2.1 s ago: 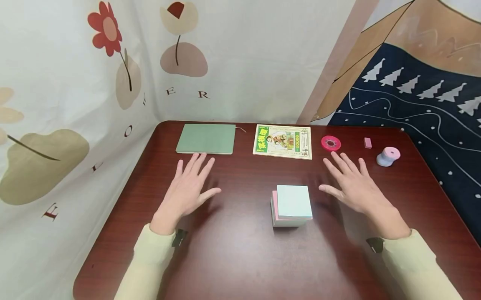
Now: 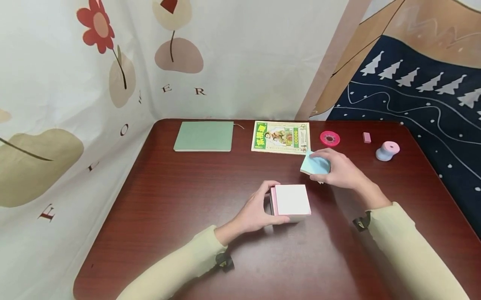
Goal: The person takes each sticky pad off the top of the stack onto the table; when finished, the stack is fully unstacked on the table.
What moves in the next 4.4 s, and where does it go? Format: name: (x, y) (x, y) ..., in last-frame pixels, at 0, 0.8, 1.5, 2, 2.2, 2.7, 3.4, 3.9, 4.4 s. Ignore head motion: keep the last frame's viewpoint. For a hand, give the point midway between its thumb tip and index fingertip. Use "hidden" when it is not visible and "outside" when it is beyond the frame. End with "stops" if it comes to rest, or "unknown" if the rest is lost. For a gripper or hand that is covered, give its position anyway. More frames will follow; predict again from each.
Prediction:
pink sticky pad: (292, 200) (292, 200) (293, 200) (292, 200) (295, 198) (338, 167) (351, 170) stops
right hand: (305, 167) (305, 173) (278, 209) (278, 207) (281, 204) (324, 170) (341, 172) (334, 170) (281, 202)

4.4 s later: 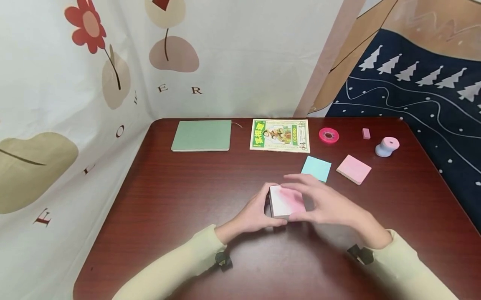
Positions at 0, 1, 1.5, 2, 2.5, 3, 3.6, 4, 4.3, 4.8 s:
pink sticky pad: (287, 201) (301, 192) (363, 173) (389, 176) (388, 178) stops
green sticky pad: hidden (286, 202) (286, 202) (286, 202) (286, 202) (286, 202) (286, 202) (287, 202) (300, 196) (322, 197)
right hand: (280, 202) (287, 198) (350, 172) (379, 175) (377, 175) (323, 177) (275, 210) (275, 209) (288, 203) (311, 203)

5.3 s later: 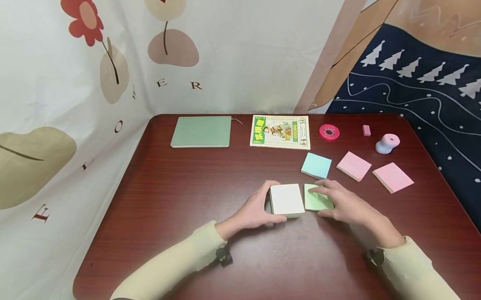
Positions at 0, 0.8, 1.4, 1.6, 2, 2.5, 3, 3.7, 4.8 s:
yellow sticky pad: (287, 199) (287, 199) (286, 200) (290, 199) (326, 185) (353, 193) (350, 197) (347, 195) (347, 195)
right hand: (308, 204) (281, 204) (274, 207) (277, 205) (314, 192) (341, 198) (339, 203) (316, 197) (284, 203)

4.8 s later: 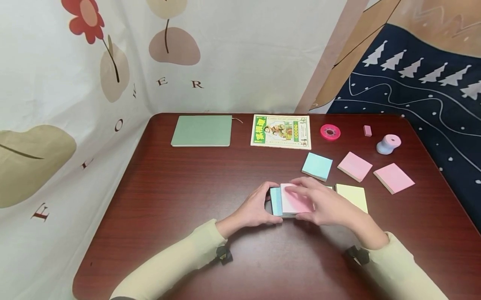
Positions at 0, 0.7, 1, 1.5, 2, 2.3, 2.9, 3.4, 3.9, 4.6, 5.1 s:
pink sticky pad: (297, 199) (386, 201) (387, 206) (385, 205) (390, 206) stops
blue sticky pad: (277, 202) (277, 202) (277, 202) (277, 202) (277, 202) (277, 202) (286, 200) (297, 193) (287, 160) (282, 161) (283, 161)
right hand: (285, 203) (376, 199) (382, 205) (376, 207) (345, 198) (289, 205) (276, 207) (287, 198) (279, 166) (273, 166) (280, 188)

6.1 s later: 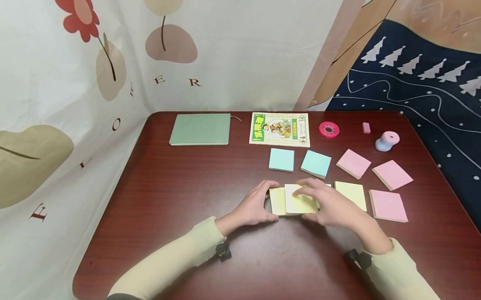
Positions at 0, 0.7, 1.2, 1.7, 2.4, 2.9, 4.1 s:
yellow sticky pad: (301, 199) (320, 231) stops
yellow sticky pad: (278, 202) (278, 202) (278, 202) (278, 202) (283, 202) (289, 201) (356, 232)
right hand: (292, 208) (312, 241) (311, 237) (290, 214) (273, 206) (280, 205) (345, 238)

